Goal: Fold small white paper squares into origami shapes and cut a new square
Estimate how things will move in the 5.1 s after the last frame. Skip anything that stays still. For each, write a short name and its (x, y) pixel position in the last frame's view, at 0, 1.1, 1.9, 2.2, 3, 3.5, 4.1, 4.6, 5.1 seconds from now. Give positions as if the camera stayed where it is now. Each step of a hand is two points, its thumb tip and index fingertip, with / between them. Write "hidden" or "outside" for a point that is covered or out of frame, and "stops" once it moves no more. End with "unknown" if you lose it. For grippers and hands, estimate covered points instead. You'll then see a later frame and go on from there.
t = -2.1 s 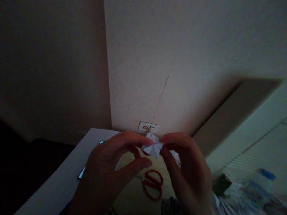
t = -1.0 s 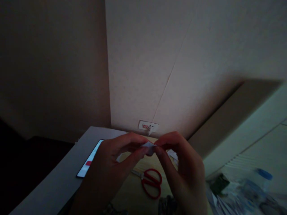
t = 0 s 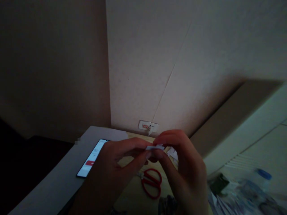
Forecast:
small folded white origami paper: (154, 148) (152, 150) (149, 148) (150, 145) (148, 146) (147, 144) (147, 147) (147, 144) (150, 146)
left hand: (152, 149)/(158, 157) (146, 147)/(154, 150) (147, 145)/(149, 150) (146, 144)/(149, 140) (144, 142)/(147, 143) (143, 141)/(145, 139) (147, 145)/(150, 146) (146, 143)/(147, 150) (145, 143)/(145, 146)
right hand: (155, 147)/(155, 148) (160, 147)/(159, 159) (153, 145)/(152, 152) (151, 147)/(152, 153) (149, 147)/(149, 151) (149, 145)/(147, 149) (155, 146)/(156, 151) (149, 148)/(150, 155) (158, 144)/(156, 150)

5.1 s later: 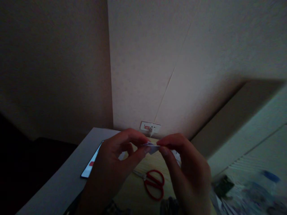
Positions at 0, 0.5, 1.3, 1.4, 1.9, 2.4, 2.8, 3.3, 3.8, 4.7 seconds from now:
small folded white origami paper: (152, 148) (152, 147) (151, 154) (151, 153) (151, 155) (152, 155) (150, 155) (150, 155) (151, 157) (153, 149)
left hand: (147, 145)/(147, 147) (148, 142)/(151, 138) (147, 147)/(150, 151) (148, 149)/(149, 153) (147, 148)/(149, 156) (150, 147)/(148, 153) (147, 145)/(145, 156) (147, 144)/(145, 155) (151, 145)/(150, 158) (153, 147)/(151, 153)
right hand: (160, 145)/(158, 151) (157, 147)/(158, 152) (160, 151)/(158, 156) (160, 152)/(158, 156) (159, 154)/(158, 157) (162, 155)/(157, 158) (161, 157)/(154, 161) (160, 159)/(151, 158) (153, 149)/(155, 158) (157, 147)/(159, 159)

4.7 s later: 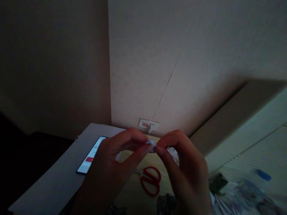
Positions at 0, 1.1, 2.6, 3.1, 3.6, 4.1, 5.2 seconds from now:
small folded white origami paper: (152, 146) (150, 155) (164, 146) (159, 151) (158, 151) (158, 151) (151, 146)
left hand: (152, 144)/(150, 150) (158, 154)/(155, 158) (151, 148)/(157, 156) (156, 155)/(152, 156) (161, 148)/(149, 151) (156, 149)/(156, 156) (151, 142)/(148, 143)
right hand: (156, 144)/(157, 156) (156, 148)/(157, 156) (163, 143)/(169, 154) (156, 150)/(162, 161) (157, 148)/(161, 159) (156, 150)/(159, 160) (148, 153)/(151, 149)

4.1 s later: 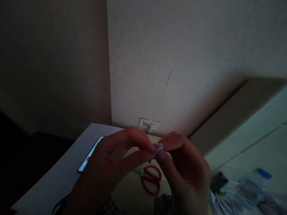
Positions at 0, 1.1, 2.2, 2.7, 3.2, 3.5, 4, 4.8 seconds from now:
small folded white origami paper: (157, 150) (150, 146) (149, 152) (148, 156) (148, 156) (149, 156) (147, 156) (149, 146)
left hand: (154, 149)/(154, 155) (150, 142)/(146, 142) (153, 146)/(148, 141) (153, 150)/(146, 149) (150, 149)/(148, 149) (152, 154)/(147, 150) (149, 153)/(147, 149) (144, 143)/(147, 139)
right hand: (154, 149)/(157, 159) (146, 153)/(149, 149) (154, 158)/(154, 164) (151, 162)/(150, 171) (152, 162)/(152, 172) (153, 161)/(151, 172) (152, 162)/(151, 174) (150, 149)/(152, 154)

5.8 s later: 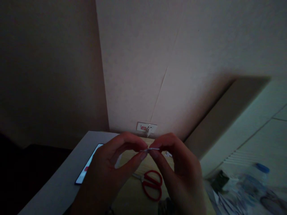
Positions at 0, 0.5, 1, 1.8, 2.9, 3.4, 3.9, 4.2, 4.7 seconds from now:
small folded white origami paper: (151, 149) (152, 148) (150, 147) (146, 143) (146, 152) (149, 151) (149, 150) (148, 151) (151, 151)
left hand: (147, 149)/(146, 150) (149, 148)/(147, 154) (145, 148)/(143, 155) (145, 145)/(144, 147) (145, 151)/(151, 150) (147, 152)/(151, 152) (145, 151)/(146, 151) (146, 151)/(148, 153) (150, 149)/(149, 155)
right hand: (151, 147)/(151, 154) (149, 148)/(156, 148) (149, 148)/(154, 156) (149, 146)/(147, 153) (151, 148)/(150, 156) (152, 151)/(154, 154) (150, 148)/(154, 154) (150, 150)/(154, 159) (151, 150)/(151, 156)

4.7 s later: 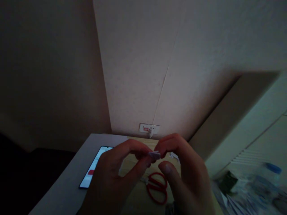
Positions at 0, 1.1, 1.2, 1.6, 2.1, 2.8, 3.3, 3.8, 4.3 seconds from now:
small folded white origami paper: (154, 155) (162, 164) (161, 165) (159, 166) (162, 162) (156, 158) (149, 156) (148, 153) (150, 148)
left hand: (154, 153)/(153, 159) (154, 164)/(147, 181) (155, 164)/(147, 183) (160, 163)/(151, 182) (154, 157)/(153, 169) (148, 152)/(154, 156) (144, 151)/(150, 155) (145, 148)/(147, 150) (150, 152)/(153, 148)
right hand: (154, 155)/(155, 161) (174, 155)/(165, 180) (168, 159)/(165, 180) (161, 155)/(169, 182) (156, 160)/(158, 184) (159, 148)/(155, 167) (150, 153)/(149, 159) (151, 153)/(151, 159) (153, 149)/(151, 154)

